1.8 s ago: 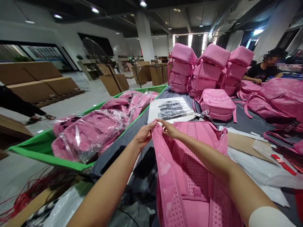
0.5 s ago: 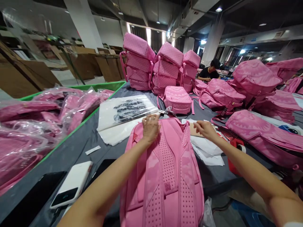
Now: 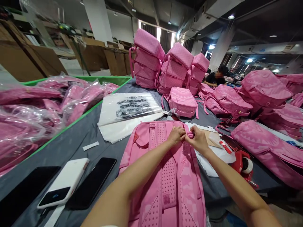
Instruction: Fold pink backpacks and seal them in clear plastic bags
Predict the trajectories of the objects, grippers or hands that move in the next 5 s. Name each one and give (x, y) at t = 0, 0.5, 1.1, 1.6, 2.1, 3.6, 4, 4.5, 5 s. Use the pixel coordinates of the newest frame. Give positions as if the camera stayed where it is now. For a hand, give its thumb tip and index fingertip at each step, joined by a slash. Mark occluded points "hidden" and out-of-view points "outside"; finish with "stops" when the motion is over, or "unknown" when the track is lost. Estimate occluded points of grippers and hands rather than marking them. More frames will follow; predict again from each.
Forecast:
pink backpack: (163, 173) (162, 181) (163, 193) (163, 188) (159, 173) (166, 180) (167, 171) (165, 173) (168, 174)
left hand: (183, 136)/(184, 138) (186, 132)/(183, 136) (180, 136)/(185, 135) (174, 192)/(163, 207) (150, 120)/(147, 122) (174, 146)/(171, 136) (170, 148)/(169, 139) (170, 145)/(171, 137) (171, 146)/(171, 139)
right hand: (186, 134)/(190, 133) (198, 143)/(200, 142) (206, 132)/(208, 125) (167, 131)/(169, 121) (167, 133)/(167, 124) (173, 131)/(172, 130) (176, 133)/(175, 127) (154, 130)/(155, 129) (157, 132)/(156, 132)

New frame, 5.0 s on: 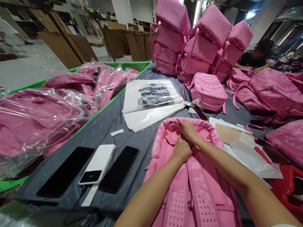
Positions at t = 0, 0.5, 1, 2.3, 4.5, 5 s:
pink backpack: (189, 173) (187, 169) (187, 162) (184, 154) hidden hidden
left hand: (194, 143)/(194, 135) (193, 141)/(192, 131) (188, 130)/(191, 122) (186, 160)/(187, 153) unknown
right hand: (178, 125)/(177, 125) (170, 121)/(167, 118) (178, 136)/(176, 126) (181, 198)/(180, 197) (151, 117)/(153, 115) (148, 118)/(149, 116)

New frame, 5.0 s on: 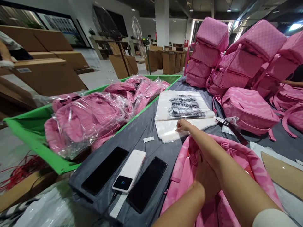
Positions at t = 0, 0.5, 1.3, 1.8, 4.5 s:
pink backpack: hidden (216, 183) (242, 185) stops
clear plastic bag: (184, 108) (183, 109) (202, 122) (194, 125) (235, 201)
right hand: (177, 131)/(178, 128) (193, 105)/(193, 105) (242, 116)/(235, 117) (230, 124)/(233, 121) outside

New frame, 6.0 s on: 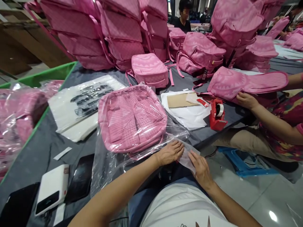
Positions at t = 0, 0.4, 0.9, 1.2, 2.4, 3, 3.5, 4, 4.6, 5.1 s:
clear plastic bag: (133, 132) (133, 132) (133, 132) (133, 132) (138, 132) (140, 141) (139, 143) (143, 138) (142, 139) (140, 136)
translucent white paper sheet: (187, 157) (180, 161) (180, 163) (180, 166) hidden hidden hidden hidden hidden hidden
left hand: (179, 153)/(183, 150) (172, 159)/(182, 155) (176, 160)/(182, 160) (173, 163)/(184, 163) (179, 134)/(178, 128) (100, 207)/(100, 218) (84, 222)/(98, 205) (94, 196)/(103, 196) (97, 211)/(109, 197) (90, 211)/(101, 199)
right hand: (194, 163)/(187, 152) (194, 165)/(186, 154) (191, 165)/(186, 167) (200, 165)/(198, 169) (195, 140)/(195, 142) (196, 147)/(198, 147) (199, 140)/(198, 142) (186, 136)/(193, 139) (197, 143)/(191, 143) (195, 137)/(195, 139)

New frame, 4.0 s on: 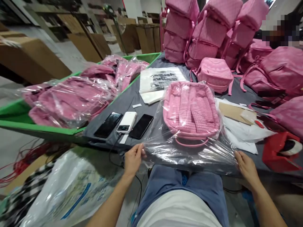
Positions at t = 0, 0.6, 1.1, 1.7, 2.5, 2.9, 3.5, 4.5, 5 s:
clear plastic bag: (190, 127) (188, 128) (191, 124) (191, 121) (191, 118) (188, 117) (183, 116) (187, 117) (189, 116)
left hand: (147, 144)/(147, 149) (141, 156)/(149, 152) (141, 152)/(146, 149) (161, 134)/(157, 127) (185, 132)/(181, 136) (186, 132)/(179, 136) (185, 133)/(177, 137) (184, 131)/(179, 136) (184, 131)/(179, 136)
right hand: (231, 150)/(234, 159) (240, 166)/(232, 162) (246, 158)/(242, 160) (242, 141)/(236, 145) (241, 135)/(234, 141) (269, 149)/(265, 153) (296, 160)/(293, 167) (244, 133)/(245, 141) (204, 128)/(210, 123)

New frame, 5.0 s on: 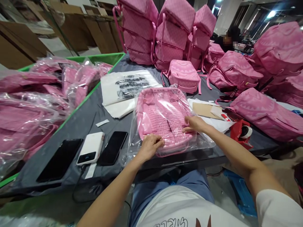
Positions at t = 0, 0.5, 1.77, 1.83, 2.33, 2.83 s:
left hand: (163, 141)/(160, 148) (153, 146)/(153, 146) unknown
right hand: (182, 132)/(186, 127) (175, 146)/(184, 139) (252, 145)/(253, 151) (252, 147)/(252, 155) (166, 150)/(174, 149) (160, 130)/(163, 126)

